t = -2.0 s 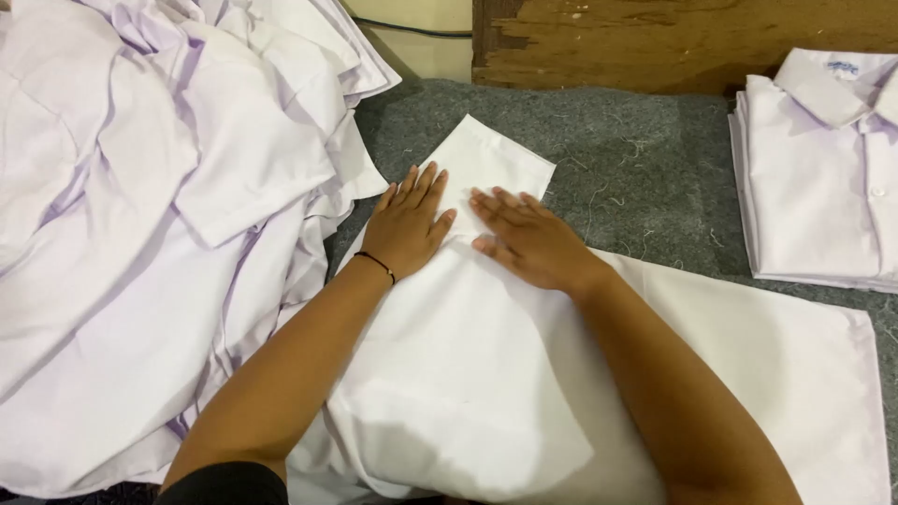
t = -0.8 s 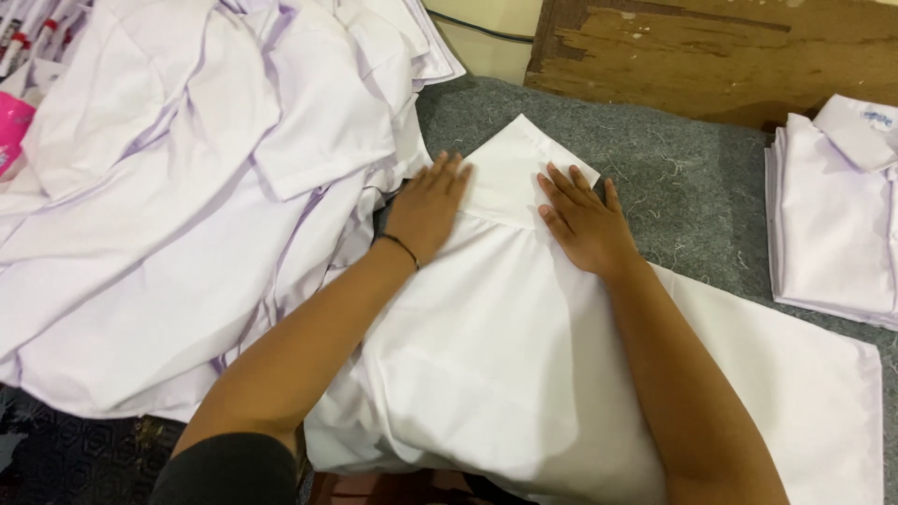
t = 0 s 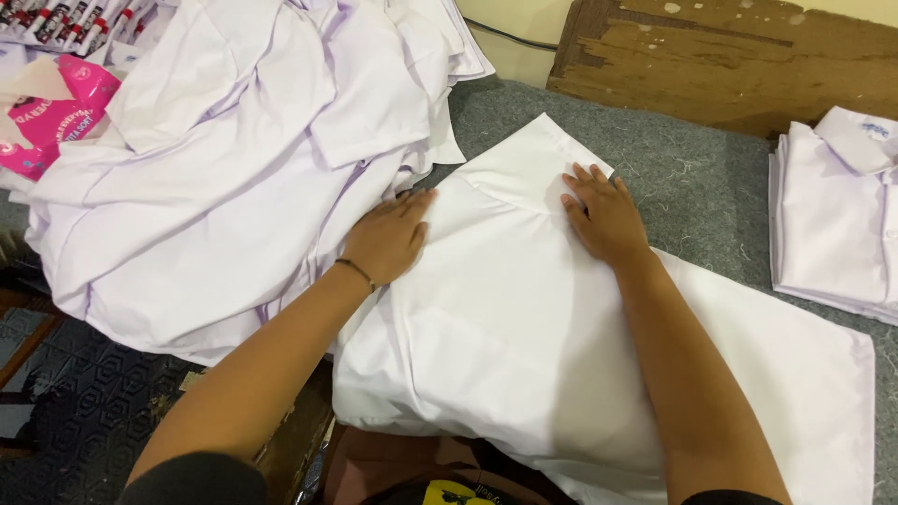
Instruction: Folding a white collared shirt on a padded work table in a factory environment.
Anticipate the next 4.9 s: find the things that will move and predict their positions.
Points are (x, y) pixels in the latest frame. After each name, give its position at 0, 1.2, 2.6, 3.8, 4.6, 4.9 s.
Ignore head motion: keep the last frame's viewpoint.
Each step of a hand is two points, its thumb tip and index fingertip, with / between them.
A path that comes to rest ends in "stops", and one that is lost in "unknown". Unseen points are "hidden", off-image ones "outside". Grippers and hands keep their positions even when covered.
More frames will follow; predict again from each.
white short-sleeved collared shirt: (568, 358) (563, 376) (588, 366) (595, 369) stops
left hand: (425, 226)/(433, 194) (384, 244)/(374, 235) (595, 285)/(608, 251) (610, 353)/(620, 307) (465, 190)/(457, 154) (462, 180)/(448, 176)
right hand: (565, 198)/(564, 178) (570, 265)/(575, 232) (584, 299)/(596, 261) (600, 347)/(619, 305) (865, 368)/(874, 342) (860, 351)/(869, 346)

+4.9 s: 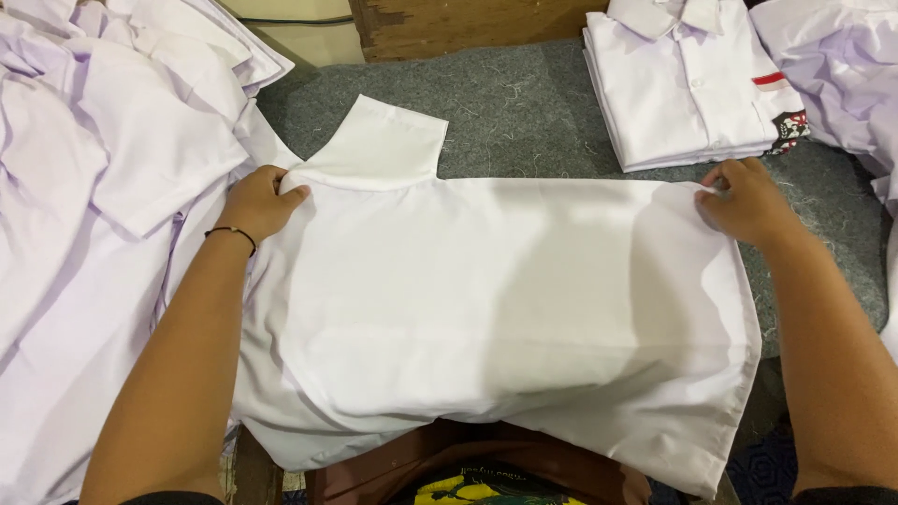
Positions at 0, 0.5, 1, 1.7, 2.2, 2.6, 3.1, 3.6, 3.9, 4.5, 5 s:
white short-sleeved collared shirt: (505, 316) (500, 308) (515, 235) (501, 199) (498, 206) (497, 213) (489, 221) (503, 216) (501, 214) stops
left hand: (303, 188)/(290, 189) (291, 172)/(281, 175) (247, 75)/(234, 73) (316, 214)/(292, 171) (290, 361)/(288, 349) (290, 377)/(273, 364) (295, 386)/(260, 347) (383, 217)/(356, 177) (423, 314)/(425, 258) (433, 284)/(418, 234) (524, 458)/(554, 418)
right hand: (700, 195)/(707, 188) (733, 193)/(730, 176) unknown

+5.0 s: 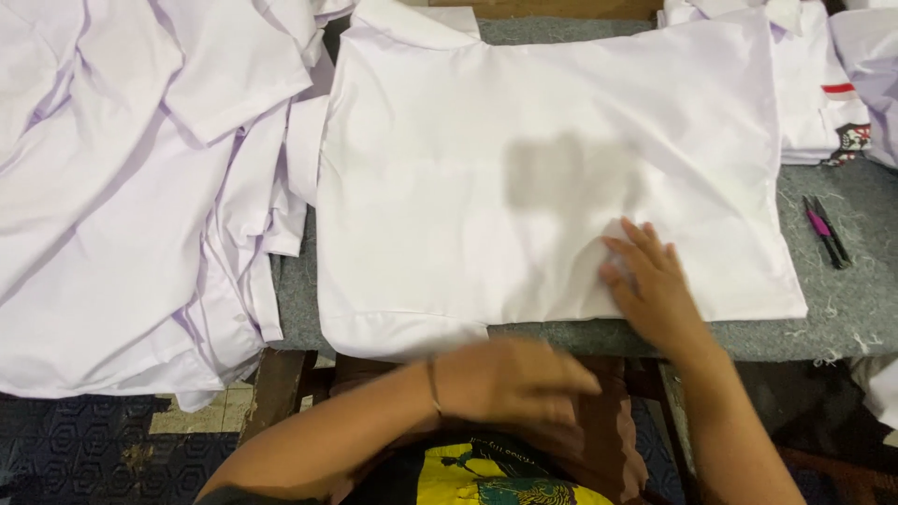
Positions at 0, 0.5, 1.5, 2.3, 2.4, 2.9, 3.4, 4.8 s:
left hand: (564, 406)/(590, 378) (422, 243)/(413, 202) (346, 252)/(302, 220) (329, 253)/(330, 236) (330, 256)/(333, 238) (358, 287)/(353, 263) (410, 257)/(405, 231) (447, 252)/(437, 213)
right hand: (605, 275)/(598, 245) (500, 255)/(503, 209) (782, 262)/(800, 289) (810, 269)/(834, 314) (805, 270)/(823, 308) (779, 287)/(804, 293) (599, 265)/(605, 234) (602, 280)/(615, 231)

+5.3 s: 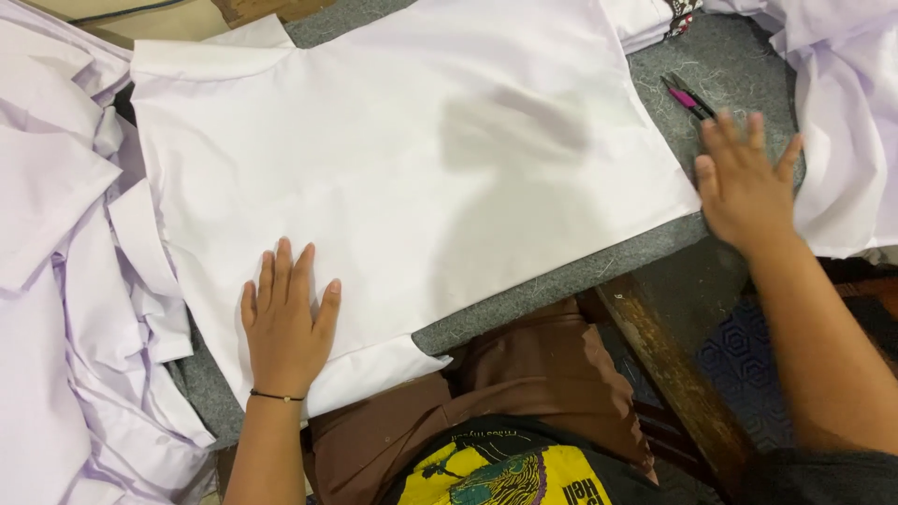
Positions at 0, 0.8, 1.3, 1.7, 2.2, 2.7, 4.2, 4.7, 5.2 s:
right hand: (700, 156)/(703, 123) (711, 166)/(722, 129) (535, 174)/(534, 128) (640, 100)/(656, 66) (550, 162)/(545, 124) (642, 98)/(611, 93) (579, 133)/(564, 117) (602, 81)/(605, 91) (609, 83)/(646, 95)

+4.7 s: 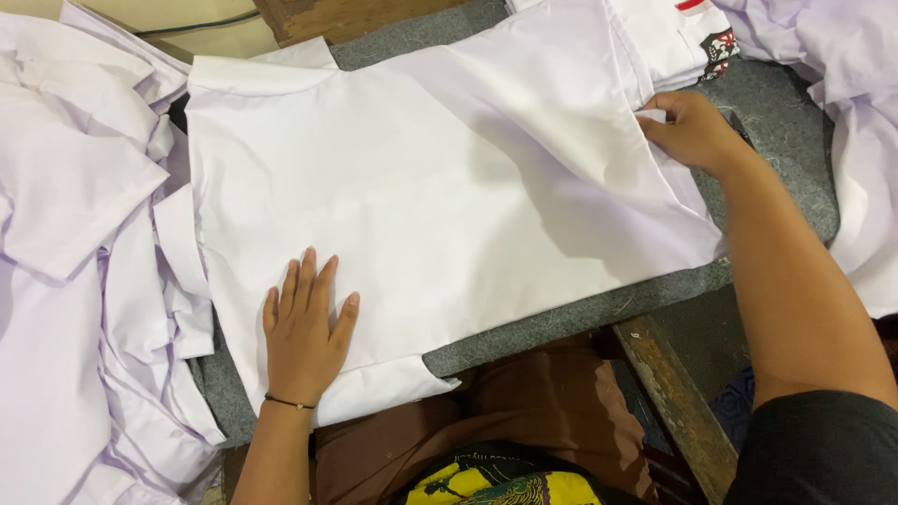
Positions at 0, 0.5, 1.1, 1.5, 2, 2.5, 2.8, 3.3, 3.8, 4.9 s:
white short-sleeved collared shirt: (431, 196) (431, 197) (428, 201) (428, 199) (438, 206) (425, 212) (422, 203) (426, 200) (433, 197) (434, 217)
left hand: (352, 300)/(334, 260) (353, 300)/(335, 259) (357, 298)/(337, 265) (356, 300)/(338, 261) (353, 301)/(338, 261) (648, 322)/(661, 277) (686, 270)/(693, 241) (583, 59)/(600, 49) (595, 32)/(618, 6) (483, 332)/(473, 274)
right hand: (635, 120)/(638, 129) (642, 122)/(679, 136) (654, 125)/(667, 135) (619, 163)/(651, 180) (664, 108)/(702, 135) (629, 90)/(639, 114) (619, 102)/(633, 100) (669, 152)/(673, 146) (694, 172)/(703, 157) (551, 201)/(546, 162)

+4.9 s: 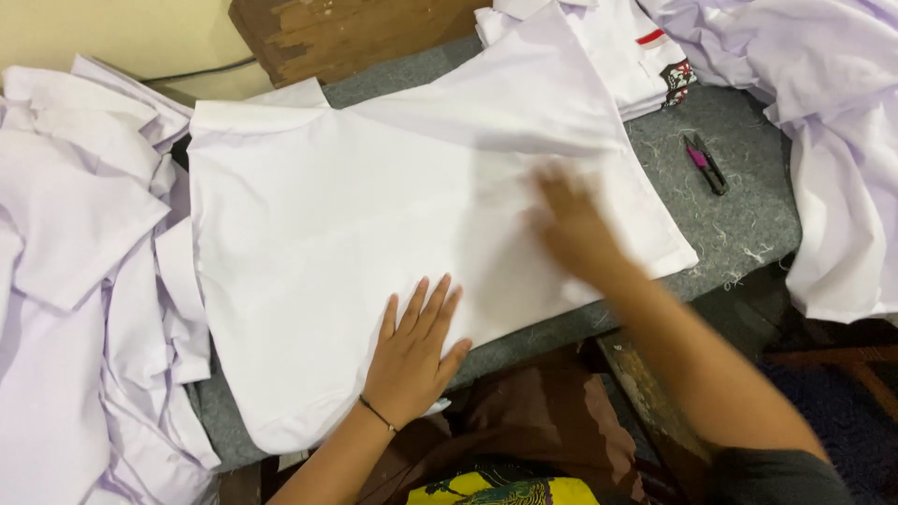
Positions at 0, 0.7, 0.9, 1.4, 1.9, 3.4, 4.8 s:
white short-sleeved collared shirt: (421, 236) (411, 235) (412, 239) (419, 233) (425, 232) (414, 236) (372, 259)
left hand: (469, 342)/(458, 288) (452, 349)/(427, 295) (448, 349)/(425, 296) (421, 363)/(409, 313) (354, 312)/(347, 271) (238, 327)/(241, 328) (174, 410)/(186, 398)
right hand: (530, 218)/(524, 182) (629, 221)/(635, 183) (582, 215)/(602, 176) (503, 275)/(493, 234) (542, 258)/(556, 212) (543, 257)/(555, 213) (256, 453)/(242, 380)

